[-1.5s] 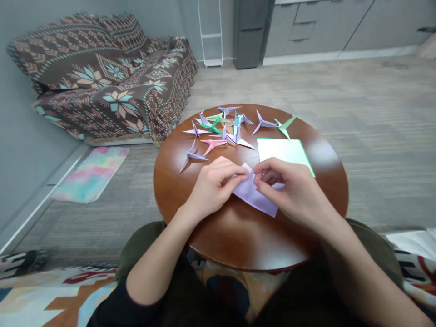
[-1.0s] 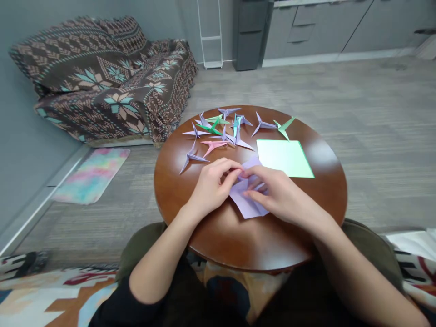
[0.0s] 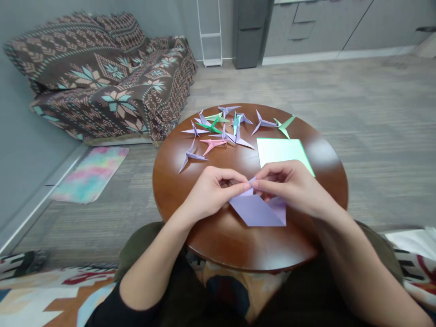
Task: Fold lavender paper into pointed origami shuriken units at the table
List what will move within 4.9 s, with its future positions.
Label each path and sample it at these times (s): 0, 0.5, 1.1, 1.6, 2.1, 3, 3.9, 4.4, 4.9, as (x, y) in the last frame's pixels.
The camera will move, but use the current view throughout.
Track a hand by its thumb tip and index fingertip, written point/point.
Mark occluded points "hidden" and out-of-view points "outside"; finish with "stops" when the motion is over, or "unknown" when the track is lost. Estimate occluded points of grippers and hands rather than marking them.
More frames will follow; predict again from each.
lavender folded paper: (258, 205) (253, 191) (244, 154) (238, 164) (234, 167) hidden (225, 173) (226, 173) (239, 170)
left hand: (252, 188)/(251, 190) (228, 159)/(233, 160) (259, 168)/(258, 168) (255, 171)/(243, 173) (239, 150)/(240, 157) unknown
right hand: (248, 189)/(253, 190) (252, 176)/(264, 176) (256, 164)/(262, 168) (243, 179)/(249, 181) (242, 180)/(250, 188) (263, 163)/(263, 175) (246, 176)/(245, 174) (253, 171)/(252, 175) (263, 164)/(265, 171)

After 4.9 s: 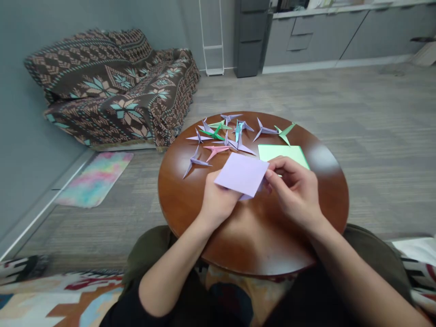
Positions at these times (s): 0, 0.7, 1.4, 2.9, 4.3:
lavender folded paper: (242, 175) (249, 165) (251, 166) (250, 173) (246, 187)
left hand: (252, 180)/(248, 182) (253, 174)/(246, 170) (255, 174)/(247, 175) (238, 169)/(241, 162) (242, 176)/(245, 173)
right hand: (264, 170)/(267, 177) (260, 169)/(263, 173) (271, 163)/(273, 166) (262, 175)/(253, 163) (246, 189)/(244, 182)

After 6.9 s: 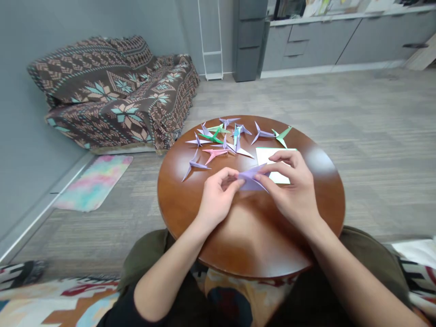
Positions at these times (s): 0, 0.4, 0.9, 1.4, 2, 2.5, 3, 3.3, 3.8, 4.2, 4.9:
lavender folded paper: (253, 179) (254, 179) (255, 184) (259, 185) (258, 186) (259, 188) (259, 189) (259, 190) (258, 186) (254, 197) (252, 198)
left hand: (245, 181)/(242, 182) (245, 179)/(240, 182) (249, 182)/(241, 183) (254, 189)/(250, 189) (256, 191)/(253, 192) (256, 191)/(248, 195) (258, 192)/(249, 194) (259, 192)/(249, 195) (258, 190)/(249, 191) (249, 181)/(250, 183) (256, 190)/(254, 191)
right hand: (259, 173)/(259, 174) (258, 177)/(261, 179) (256, 176)/(262, 179) (254, 179)/(265, 170) (253, 181)/(261, 174) (257, 176)/(266, 170) (256, 177)/(262, 188) (257, 175)/(265, 185) (260, 174)/(263, 176) (253, 189)/(258, 194) (252, 196)/(253, 201)

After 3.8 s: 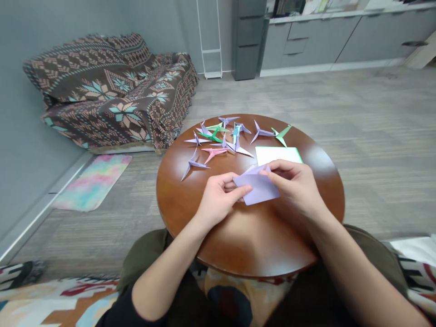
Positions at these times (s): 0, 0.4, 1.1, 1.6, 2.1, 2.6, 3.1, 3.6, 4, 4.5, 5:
lavender folded paper: (257, 185) (253, 196) (251, 197) (251, 196) (252, 196) (254, 191) (252, 194) (252, 193) (252, 193) (249, 198) (257, 194)
left hand: (257, 189)/(248, 190) (249, 180)/(249, 182) (255, 189)/(253, 191) (256, 191)/(253, 193) (255, 190)/(251, 190) (255, 190)/(257, 190) (257, 191)/(253, 194) (257, 192)/(254, 196) (258, 192)/(255, 197) (251, 184)/(251, 189) (256, 189)/(253, 191)
right hand: (259, 173)/(262, 175) (252, 188)/(257, 193) (251, 195)/(252, 201) (250, 196)/(253, 206) (251, 194)/(253, 203) (249, 191)/(254, 203) (248, 192)/(257, 205) (248, 193)/(256, 204) (248, 193)/(254, 203) (245, 196)/(254, 207) (253, 193)/(257, 202)

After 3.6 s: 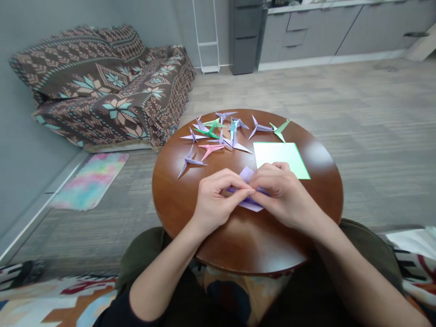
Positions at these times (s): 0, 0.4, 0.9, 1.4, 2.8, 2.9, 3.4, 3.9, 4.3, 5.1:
left hand: (254, 189)/(251, 193) (255, 189)/(252, 194) (247, 181)/(248, 186) (252, 186)/(250, 188) (249, 189)/(246, 191) (249, 188)/(246, 191) (245, 189)/(242, 188) (245, 189)/(244, 193) (234, 182)/(231, 185) (234, 187)/(237, 190)
right hand: (245, 190)/(253, 201) (245, 190)/(251, 201) (242, 193)/(251, 204) (249, 190)/(254, 199) (248, 193)/(248, 199) (249, 191)/(248, 196) (251, 194)/(252, 203) (253, 195)/(251, 203) (248, 197)/(245, 197) (250, 187)/(245, 187)

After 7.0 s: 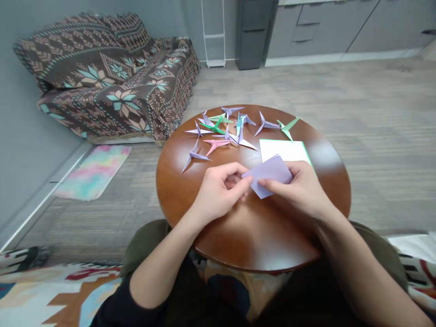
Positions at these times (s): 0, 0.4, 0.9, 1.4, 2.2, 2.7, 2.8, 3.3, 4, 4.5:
lavender folded paper: (268, 176) (259, 177) (248, 172) (238, 168) (254, 177) (263, 181) (266, 182) (260, 185) (249, 175) (254, 166)
left hand: (255, 182)/(252, 183) (249, 182)/(246, 184) (238, 174)/(232, 178) (231, 169)/(224, 174) (248, 175)/(245, 164) (248, 176)/(247, 172) (251, 178)/(249, 174) (253, 185)/(250, 187) (241, 175)/(238, 178) (239, 176)/(239, 173)
right hand: (259, 182)/(264, 186) (259, 184)/(258, 186) (263, 180)/(265, 183) (268, 171)/(267, 173) (255, 186)/(250, 181) (256, 182)/(254, 182) (256, 182)/(255, 183) (257, 187)/(258, 190) (258, 177)/(261, 180) (260, 171)/(264, 175)

